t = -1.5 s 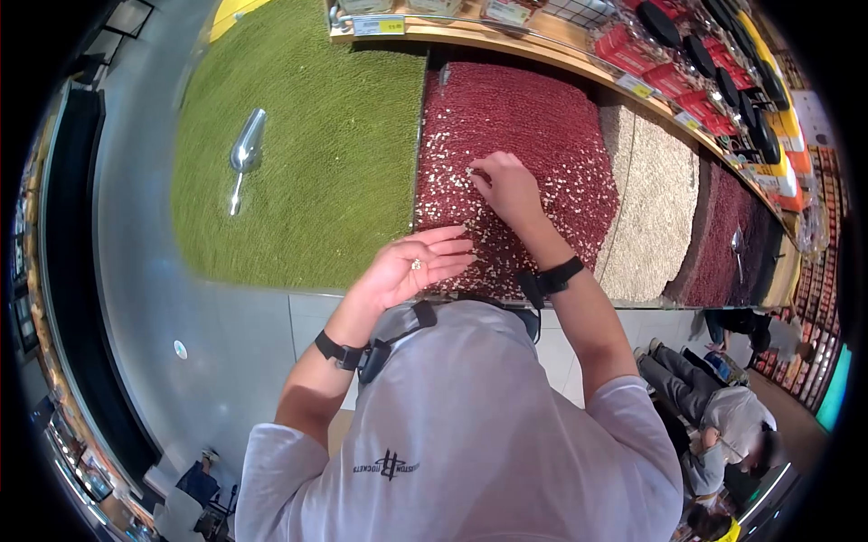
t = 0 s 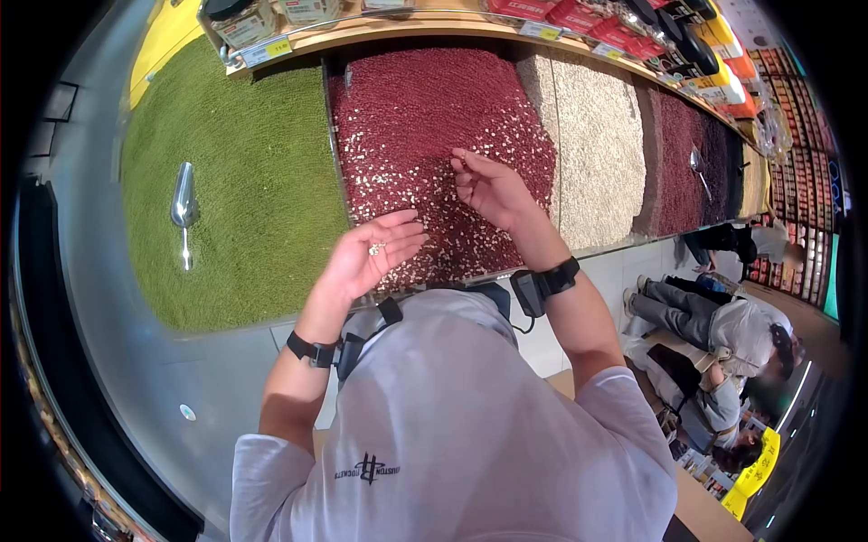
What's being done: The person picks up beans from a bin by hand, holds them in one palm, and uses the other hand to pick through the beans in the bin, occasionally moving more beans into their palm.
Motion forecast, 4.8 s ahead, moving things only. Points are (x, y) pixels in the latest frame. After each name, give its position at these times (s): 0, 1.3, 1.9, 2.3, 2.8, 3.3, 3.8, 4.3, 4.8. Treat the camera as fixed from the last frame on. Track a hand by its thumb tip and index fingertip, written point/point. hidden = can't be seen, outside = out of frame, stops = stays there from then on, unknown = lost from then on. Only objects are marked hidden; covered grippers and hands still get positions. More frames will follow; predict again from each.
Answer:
handful of small white beans: (376, 248) (396, 221) (391, 223) (377, 231) (341, 253) (341, 263) (329, 277) (341, 273) (395, 269)
left hand: (388, 227)/(414, 211) (389, 175)/(412, 176) (377, 174)/(421, 173) (370, 184)/(412, 181) (348, 235)/(367, 196) (337, 230)/(369, 214) (325, 248)/(359, 230) (344, 244)/(379, 230) (398, 236)/(428, 224)
right hand: (470, 151)/(453, 147) (430, 178)/(411, 177) (406, 227)/(395, 213) (455, 193)/(446, 183) (460, 221)/(458, 215) (387, 181)/(388, 173) (383, 181)/(381, 172) (432, 176)/(419, 171) (480, 182)/(460, 178)

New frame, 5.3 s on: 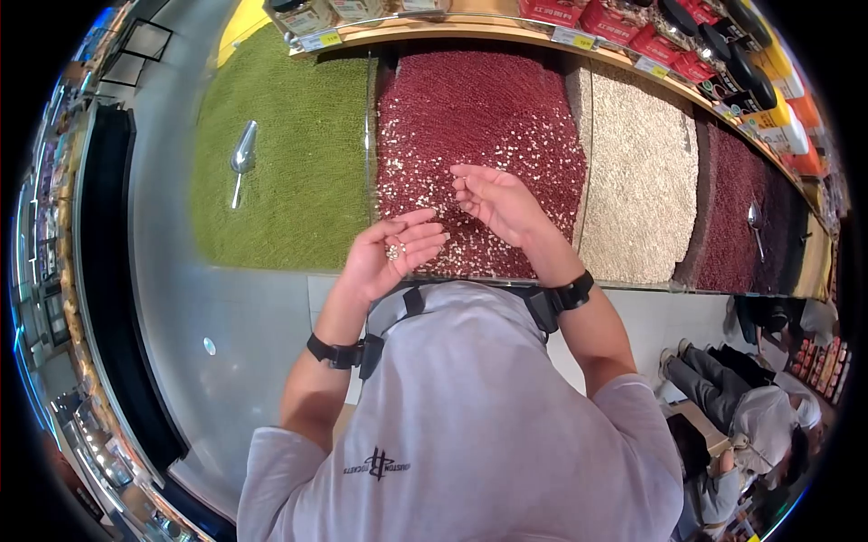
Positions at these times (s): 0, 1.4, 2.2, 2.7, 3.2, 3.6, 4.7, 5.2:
handful of small white beans: (396, 251) hidden (441, 236) (421, 235) (422, 239) (472, 244) (426, 238) (447, 239)
left hand: (398, 221)/(430, 211) (480, 195)/(501, 209) (464, 213)/(483, 204) (434, 221)/(459, 203) (437, 216)/(462, 209) (487, 209)/(507, 228) (435, 198)/(446, 221) (463, 204)/(489, 225)
right hand: (469, 175)/(452, 168) (477, 248)/(472, 240) (565, 238)/(566, 232) (541, 205)/(544, 203) (543, 207)/(545, 205) (518, 248)/(517, 234) (530, 203)/(534, 201) (497, 235)/(491, 217)

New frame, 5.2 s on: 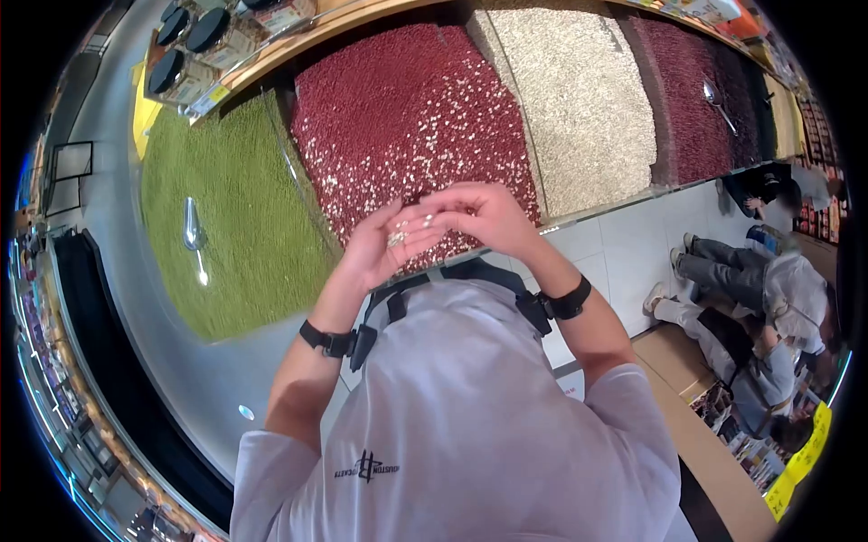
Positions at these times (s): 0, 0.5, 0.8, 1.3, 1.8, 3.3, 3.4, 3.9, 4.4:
handful of small white beans: (397, 238) (386, 253) (375, 261) (370, 260) (380, 243) (377, 231) (373, 235) (379, 248) (370, 269)
left hand: (400, 197)/(434, 207) (382, 213)/(419, 216) (368, 223)/(405, 224) (366, 222)/(401, 224) (373, 199)/(416, 208) (372, 190)/(408, 185) (376, 196)/(404, 187) (382, 231)/(402, 204) (365, 248)/(383, 222)
right hand: (442, 216)/(429, 201) (449, 159)/(449, 154) (443, 157)/(444, 149) (439, 161)/(439, 155) (458, 147)/(440, 147) (514, 170)/(510, 164) (523, 180)/(518, 175) (492, 210)/(490, 202) (487, 207)/(489, 205)

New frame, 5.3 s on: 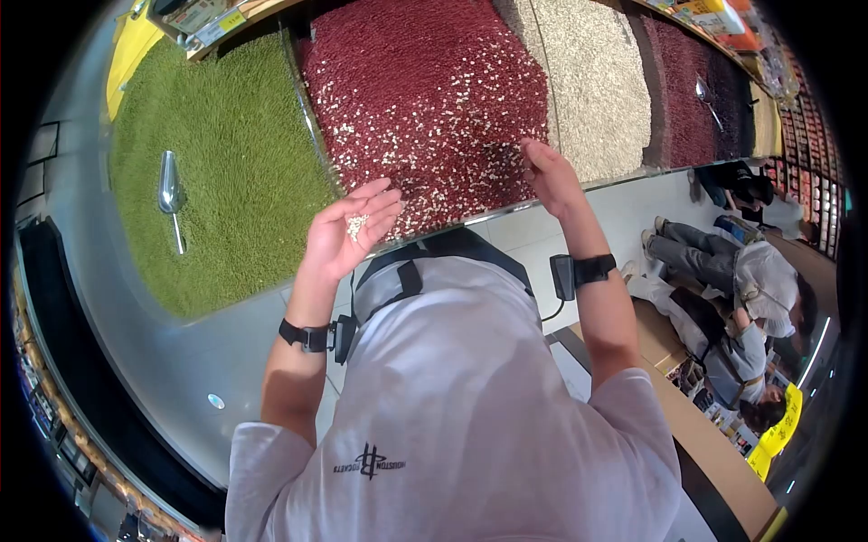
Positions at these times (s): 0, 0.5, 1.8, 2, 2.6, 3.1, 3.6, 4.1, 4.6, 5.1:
handful of small white beans: (355, 226) (347, 228) (333, 243) (337, 241) (350, 234) (403, 216) (363, 241) (335, 257) (351, 244) (366, 232)
left hand: (358, 197)/(385, 178) (342, 177)/(389, 185) (325, 203)/(360, 199) (327, 200)/(362, 198) (340, 191)/(378, 192) (401, 171)/(434, 185) (371, 211)/(399, 194) (338, 238)/(369, 205) unknown
right hand: (528, 141)/(519, 138) (485, 137)/(463, 151) (454, 182)/(454, 172) (452, 179)/(454, 174) (467, 168)/(462, 169) (428, 207)/(413, 193) (415, 167)/(416, 157) (412, 170)/(411, 163) (429, 151)/(423, 151) (438, 161)/(427, 166)

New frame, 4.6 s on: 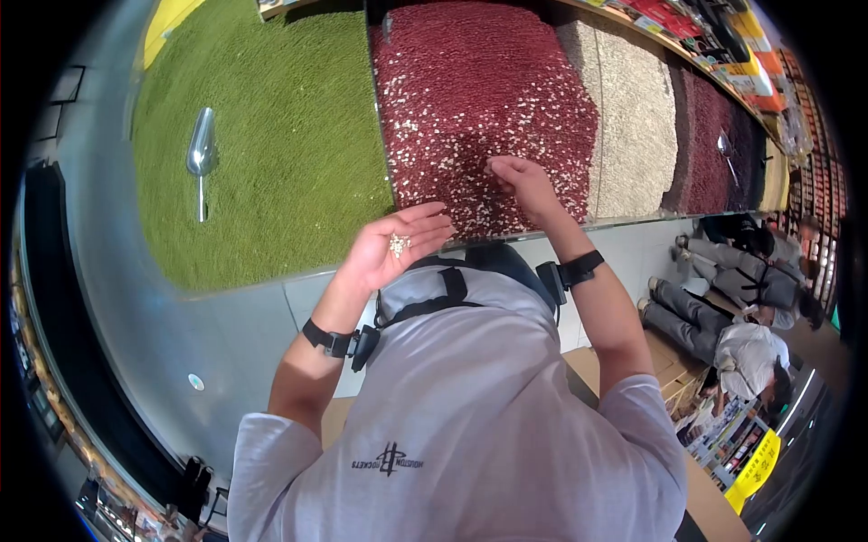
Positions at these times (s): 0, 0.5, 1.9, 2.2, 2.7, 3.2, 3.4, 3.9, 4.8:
handful of small white beans: (416, 234) (434, 224) (386, 237) (397, 236) (423, 225) (398, 240) (392, 243) (390, 243) (417, 225)
right hand: (495, 161)/(487, 161) (516, 169)/(503, 172) (455, 165)/(456, 159) (474, 163)/(469, 153) (458, 214)/(450, 197) (443, 168)/(449, 163) (440, 169)/(448, 163) (438, 172)/(444, 165) (435, 205)/(426, 193)

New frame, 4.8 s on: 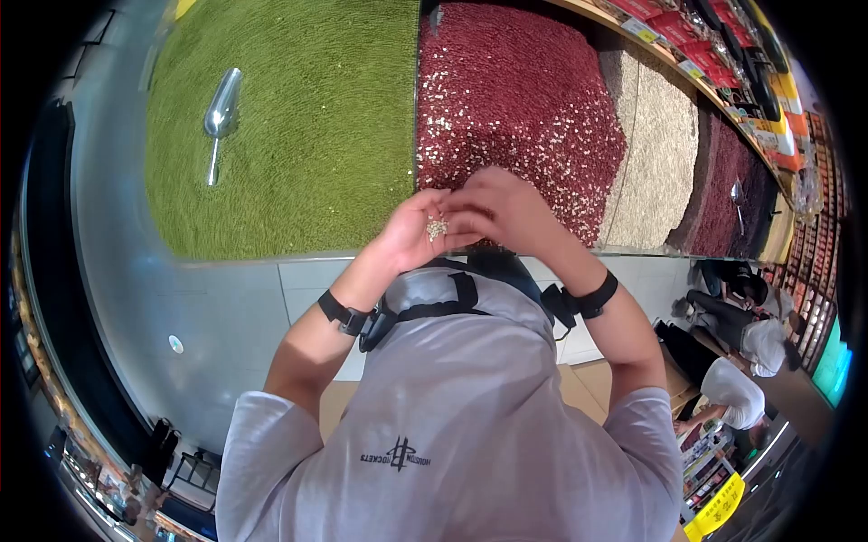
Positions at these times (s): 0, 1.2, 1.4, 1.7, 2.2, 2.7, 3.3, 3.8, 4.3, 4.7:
handful of small white beans: (435, 228) (398, 238) (411, 248) (456, 263) (477, 270) (459, 245) (483, 241) (454, 259) (450, 264) (446, 270)
left hand: (441, 188)/(473, 201) (388, 196)/(431, 202) (397, 208)/(439, 206) (442, 226)/(484, 223) (462, 231)/(502, 225) (448, 200)/(489, 199) (476, 190)/(518, 192) (457, 234)/(467, 191) (439, 236)/(463, 204) (435, 243)/(459, 210)
right hand: (462, 214)/(455, 200) (444, 124)/(450, 120) (459, 133)/(459, 129) (495, 142)/(490, 138) (516, 147)/(504, 139) (541, 155)/(522, 153) (590, 174)/(573, 167) (582, 229)/(578, 223) (546, 228)/(550, 222) (543, 227)/(545, 225)

